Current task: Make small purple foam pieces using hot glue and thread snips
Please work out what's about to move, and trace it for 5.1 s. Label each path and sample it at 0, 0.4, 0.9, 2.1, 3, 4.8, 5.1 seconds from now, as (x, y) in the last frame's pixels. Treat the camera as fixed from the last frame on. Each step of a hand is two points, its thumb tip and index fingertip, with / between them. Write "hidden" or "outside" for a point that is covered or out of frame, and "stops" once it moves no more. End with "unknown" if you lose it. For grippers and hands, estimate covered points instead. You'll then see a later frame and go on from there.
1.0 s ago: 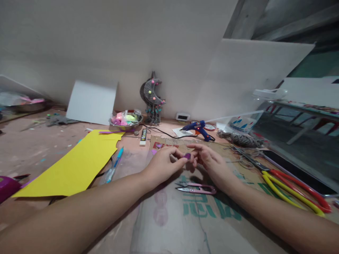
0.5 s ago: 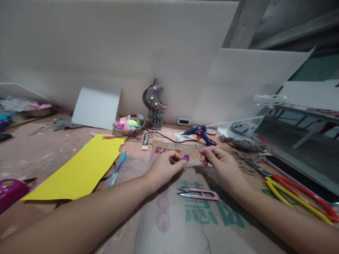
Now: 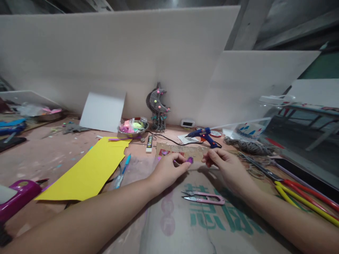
pink thread snips: (204, 198) (204, 198) (204, 198) (204, 198) (204, 198) (193, 197) (210, 164)
left hand: (190, 163)/(187, 166) (190, 163)/(187, 165) (195, 170)/(192, 171) (189, 159)/(190, 162) (184, 155)/(182, 157) (189, 162)/(187, 165) (190, 163)/(187, 167)
right hand: (207, 150)/(204, 158) (199, 157)/(200, 167) (195, 160)/(196, 166) (195, 164)/(198, 171) (194, 164)/(199, 172) (199, 190)/(197, 196) (207, 164)/(198, 152)

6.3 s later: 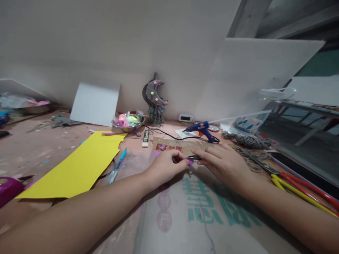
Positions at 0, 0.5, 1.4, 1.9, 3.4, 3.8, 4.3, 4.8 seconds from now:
pink thread snips: (199, 158) (199, 159) (200, 158) (199, 159) (203, 143) (187, 148) stops
left hand: (188, 162)/(187, 165) (189, 163)/(187, 166) (189, 163)/(187, 166) (189, 163)/(187, 166) (192, 161)/(188, 166) (190, 157)/(188, 161) (193, 162)/(193, 161) (192, 159)/(190, 164)
right hand: (201, 160)/(195, 154) (200, 161)/(194, 156) (201, 161)/(195, 154) (201, 161)/(195, 154) (205, 145)/(197, 136) (196, 156)/(192, 161) (196, 157)/(196, 161) (198, 154)/(195, 159)

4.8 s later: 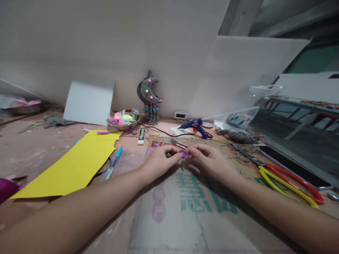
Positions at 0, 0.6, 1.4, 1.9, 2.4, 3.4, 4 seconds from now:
small purple foam piece on grey yarn: (184, 154) (184, 154) (185, 159) (185, 161) stops
pink thread snips: (180, 144) (179, 142) (193, 157) stops
left hand: (185, 154)/(183, 159) (185, 155)/(182, 160) (186, 159)/(181, 163) (185, 161)/(182, 165) stops
right hand: (190, 149)/(188, 154) (182, 140)/(182, 145) (198, 160)/(192, 152) stops

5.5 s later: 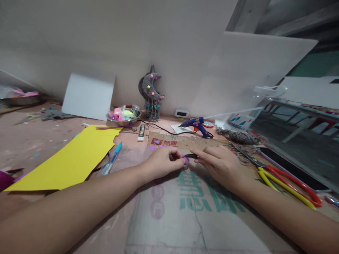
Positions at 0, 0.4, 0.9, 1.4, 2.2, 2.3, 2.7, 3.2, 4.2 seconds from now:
small purple foam piece on grey yarn: (186, 160) (186, 161) (186, 161) (186, 161) (187, 161) (187, 161) (187, 162) (186, 160) (186, 151)
pink thread snips: (193, 157) (193, 157) (194, 157) (194, 156) (194, 156) (194, 157) (194, 157) (199, 143) (179, 143)
left hand: (187, 161)/(183, 165) (187, 161)/(183, 165) (186, 160)/(183, 164) (186, 161)/(183, 165) (187, 161)/(183, 165) (187, 162)/(183, 165) (187, 163)/(183, 166) (188, 160)/(186, 165) (185, 157)/(186, 159)
right hand: (197, 160)/(192, 153) (197, 160)/(192, 153) (198, 160)/(193, 152) (197, 160)/(193, 153) (198, 158)/(192, 151) (198, 158)/(192, 152) (197, 160)/(191, 154) (202, 148)/(194, 137) (189, 150)/(188, 154)

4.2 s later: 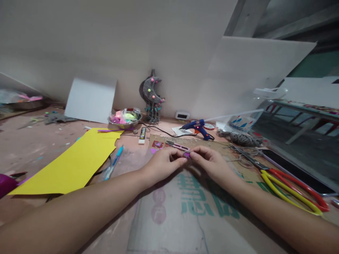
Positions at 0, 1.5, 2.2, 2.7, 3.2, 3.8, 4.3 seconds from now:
small purple foam piece on grey yarn: (186, 155) (186, 159) (183, 152) (185, 152) (185, 152) (182, 150) (178, 145)
blue hot glue gun: (197, 125) (197, 125) (197, 125) (197, 125) (209, 135) (222, 147) (205, 149)
left hand: (186, 160)/(187, 162) (186, 158)/(187, 158) (184, 153)/(182, 156) (183, 155)/(183, 156) (183, 154)/(183, 156) (182, 151)/(181, 154) (180, 144)/(175, 147)
right hand: (190, 154)/(189, 158) (190, 158)/(189, 163) (195, 155)/(195, 161) unknown

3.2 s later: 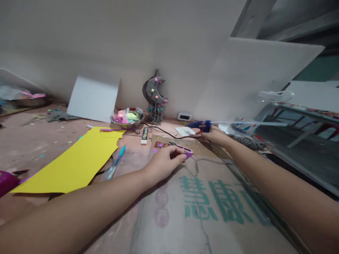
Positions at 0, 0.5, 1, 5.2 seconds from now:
small purple foam piece on grey yarn: (189, 154) (186, 152) (182, 147) (185, 151)
blue hot glue gun: (209, 135) (226, 151) (212, 153) hidden
left hand: (187, 156)/(186, 158) (185, 153)/(184, 156) (184, 146)/(179, 149) (188, 150)/(182, 154)

